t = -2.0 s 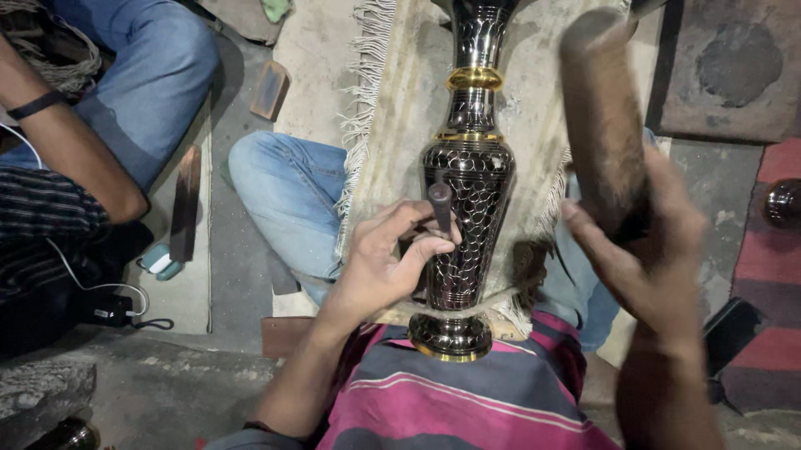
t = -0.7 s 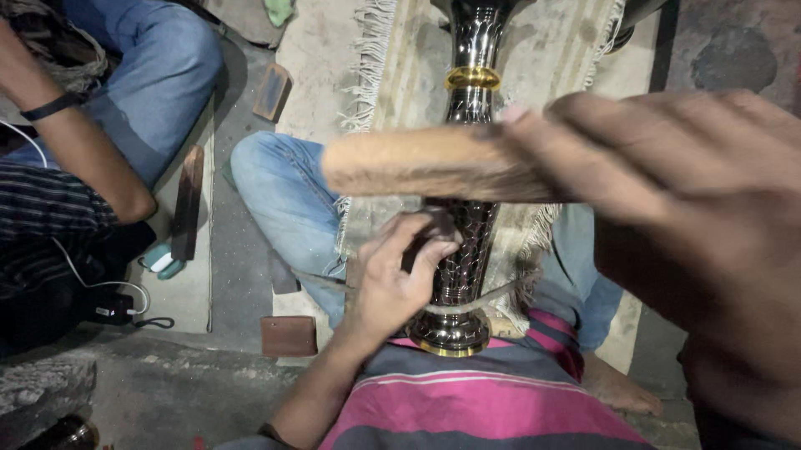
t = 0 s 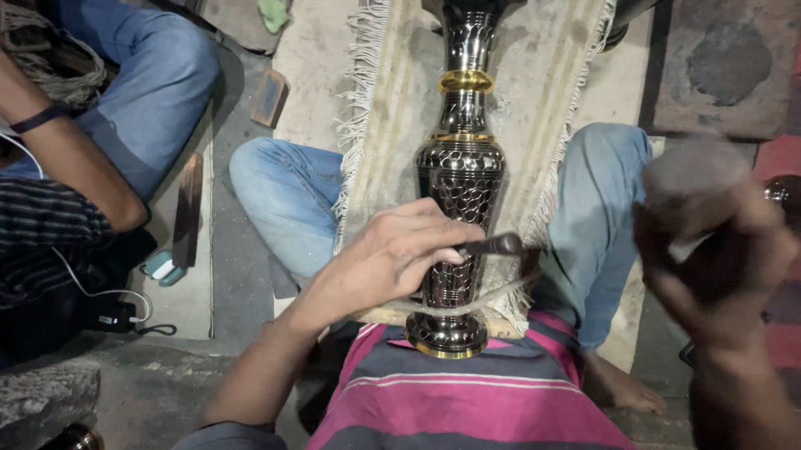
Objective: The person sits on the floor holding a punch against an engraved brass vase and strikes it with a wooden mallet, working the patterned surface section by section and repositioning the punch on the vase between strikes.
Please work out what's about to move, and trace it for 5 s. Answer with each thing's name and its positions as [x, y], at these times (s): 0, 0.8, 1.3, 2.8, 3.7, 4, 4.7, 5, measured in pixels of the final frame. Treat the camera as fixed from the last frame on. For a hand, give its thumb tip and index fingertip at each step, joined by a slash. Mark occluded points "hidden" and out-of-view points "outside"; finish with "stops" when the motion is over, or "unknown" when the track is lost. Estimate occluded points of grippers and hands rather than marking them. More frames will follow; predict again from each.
engraved black and gold brass vase: [461, 169] [456, 169] [444, 166] stops
dark metal punch: [489, 246] [352, 80] [360, 66] [524, 271] [498, 239] [520, 262] [399, 126] [352, 73]
wooden mallet stick: [695, 200] [513, 151] [496, 144] [593, 278] [617, 248] [633, 250] [579, 236] [504, 145]
left hand: [459, 262]/[478, 234] [389, 101]/[369, 82] [404, 88]/[384, 63] [468, 262]/[521, 256] [456, 263]/[493, 234] [453, 262]/[520, 247] [451, 203]/[473, 168] [392, 89]/[369, 61]
right hand: [634, 220]/[660, 175] [474, 213]/[500, 129] [466, 211]/[502, 166] [564, 279]/[585, 260] [574, 257]/[597, 248] [574, 250]/[596, 247] [557, 249]/[578, 230] [471, 197]/[509, 146]

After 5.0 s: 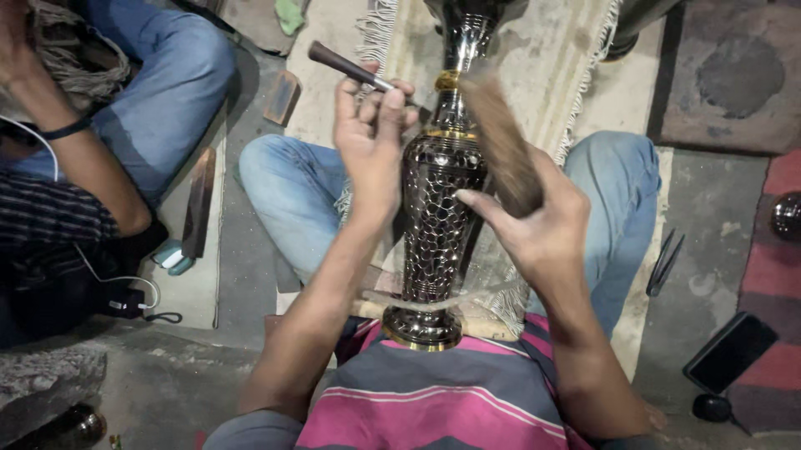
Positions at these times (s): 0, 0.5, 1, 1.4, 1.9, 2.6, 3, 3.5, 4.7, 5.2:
engraved black and gold brass vase: [443, 165] [460, 167] [463, 167] [463, 167] [461, 168] [457, 159] stops
dark metal punch: [359, 74] [361, 55] [372, 56] [380, 49] [369, 51] [418, 175] [416, 181] [508, 189] [456, 180] [397, 154]
wooden mallet stick: [504, 148] [539, 135] [532, 143] [526, 142] [530, 139] [543, 120] [504, 87] [679, 148] [559, 124] [529, 110]
left hand: [397, 90]/[376, 63] [397, 75]/[378, 50] [410, 74]/[390, 45] [414, 66]/[395, 39] [409, 68]/[392, 38] [444, 198]/[426, 176] [441, 200]/[423, 182] [465, 214]/[493, 180] [447, 199]/[448, 172] [435, 186]/[427, 162]
right hand: [470, 197]/[509, 149] [493, 205]/[509, 157] [489, 209]/[515, 143] [489, 214]/[511, 128] [492, 214]/[523, 128] [599, 179]/[586, 99] [632, 145]/[551, 84] [674, 200]/[708, 160] [659, 157]/[616, 76] [604, 163]/[572, 68]

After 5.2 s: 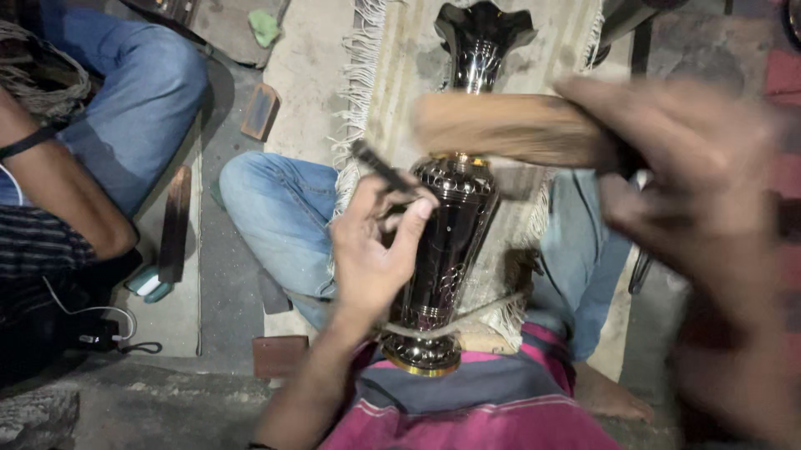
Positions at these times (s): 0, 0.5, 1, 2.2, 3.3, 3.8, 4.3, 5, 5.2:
dark metal punch: [390, 174] [539, 248] [529, 273] [515, 286] [512, 204] [492, 191] [457, 176] [470, 183] [495, 187]
wooden mallet stick: [526, 131] [700, 304] [653, 332] [658, 353] [613, 186] [615, 136] [567, 132] [597, 83] [680, 114]
left hand: [430, 205]/[421, 180] [484, 225]/[535, 224] [482, 246]/[530, 252] [491, 248]/[531, 272] [467, 223]/[493, 196] [452, 220]/[472, 190] [449, 214]/[445, 178] [457, 216]/[455, 182] [454, 220]/[475, 181]
right hand: [599, 182]/[568, 92] [591, 273]/[624, 265] [605, 260]/[633, 264] [594, 252]/[620, 258] [627, 202]/[654, 177] [648, 209]/[650, 147] [627, 178]/[633, 123] [582, 144]/[596, 94] [626, 166]/[653, 129]

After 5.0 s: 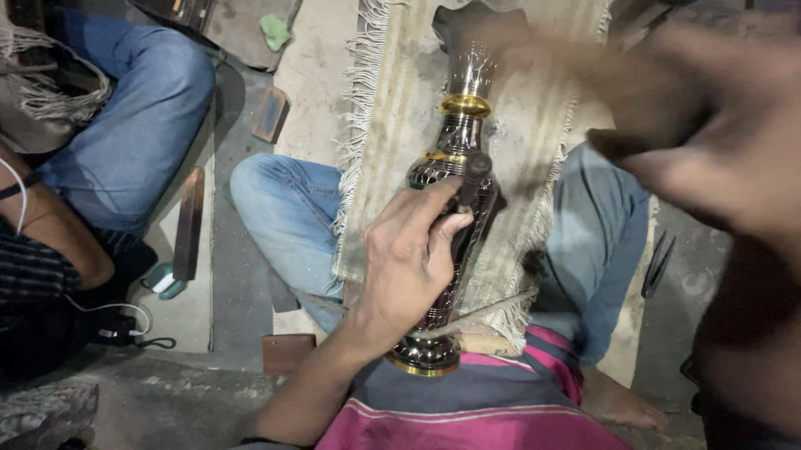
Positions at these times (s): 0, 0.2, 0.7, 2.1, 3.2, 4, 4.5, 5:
dark metal punch: [472, 184] [496, 188] [537, 229] [505, 296] [515, 244] [514, 264] [504, 241] [478, 198]
wooden mallet stick: [601, 81] [691, 112] [641, 230] [687, 337] [663, 217] [688, 273] [707, 205] [637, 122]
left hand: [459, 217]/[457, 183] [456, 221]/[476, 182] [474, 231]/[516, 213] [461, 256]/[510, 271] [465, 245]/[503, 229] [454, 241]/[505, 242] [457, 240]/[487, 222] [446, 221]/[460, 193]
right hand: [587, 144]/[600, 93] [635, 166]/[662, 128] [623, 209]/[648, 214] [648, 264]/[677, 279] [640, 227]/[682, 220] [659, 227]/[682, 230] [636, 197]/[669, 188] [642, 185]/[662, 130]

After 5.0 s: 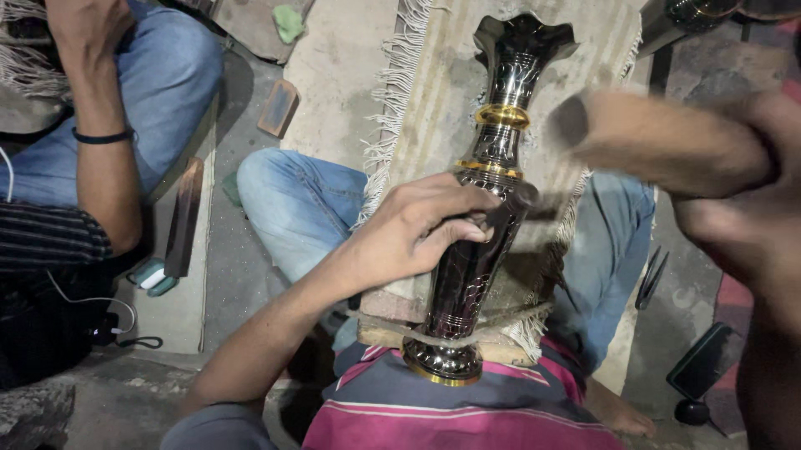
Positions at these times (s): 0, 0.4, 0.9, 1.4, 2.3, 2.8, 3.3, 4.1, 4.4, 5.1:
dark metal punch: [507, 209] [506, 218] [467, 198] [425, 206] [480, 191] [496, 208] [517, 212] [539, 263] [532, 294] [528, 297]
wooden mallet stick: [661, 144] [732, 156] [528, 126] [392, 110] [675, 64] [570, 140] [727, 146] [652, 264] [744, 312] [701, 321]
left hand: [473, 230]/[489, 203] [473, 235]/[489, 211] [457, 229]/[460, 203] [451, 230]/[446, 218] [478, 225]/[474, 187] [484, 228]/[485, 204] [486, 239]/[507, 201] [481, 256]/[531, 247] [472, 260]/[534, 269] [471, 264]/[522, 272]
right hand: [662, 205]/[685, 153] [622, 173]/[647, 138] [633, 165]/[619, 116] [536, 131]/[526, 74] [646, 141]/[639, 54] [633, 171]/[634, 126] [649, 181]/[673, 144] [663, 228]/[696, 228] [675, 257]/[695, 266] [660, 261]/[709, 268]

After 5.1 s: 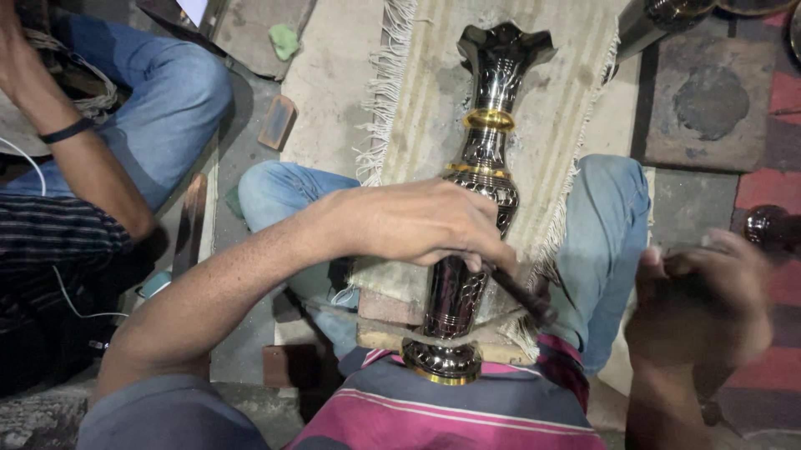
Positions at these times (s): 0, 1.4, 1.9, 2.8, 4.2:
dark metal punch: [519, 294] [429, 211] [465, 201] [540, 239] [443, 206]
wooden mallet stick: [695, 312] [432, 145] [522, 128] [715, 220] [609, 189]
left hand: [463, 264]/[512, 269] [450, 230]/[432, 215] [468, 231]/[461, 203] [486, 254]/[519, 232] [457, 235]/[447, 204]
right hand: [652, 255]/[699, 259] [579, 164]/[572, 100] [645, 145]/[612, 79] [618, 224]/[648, 212] [609, 220]/[639, 185]

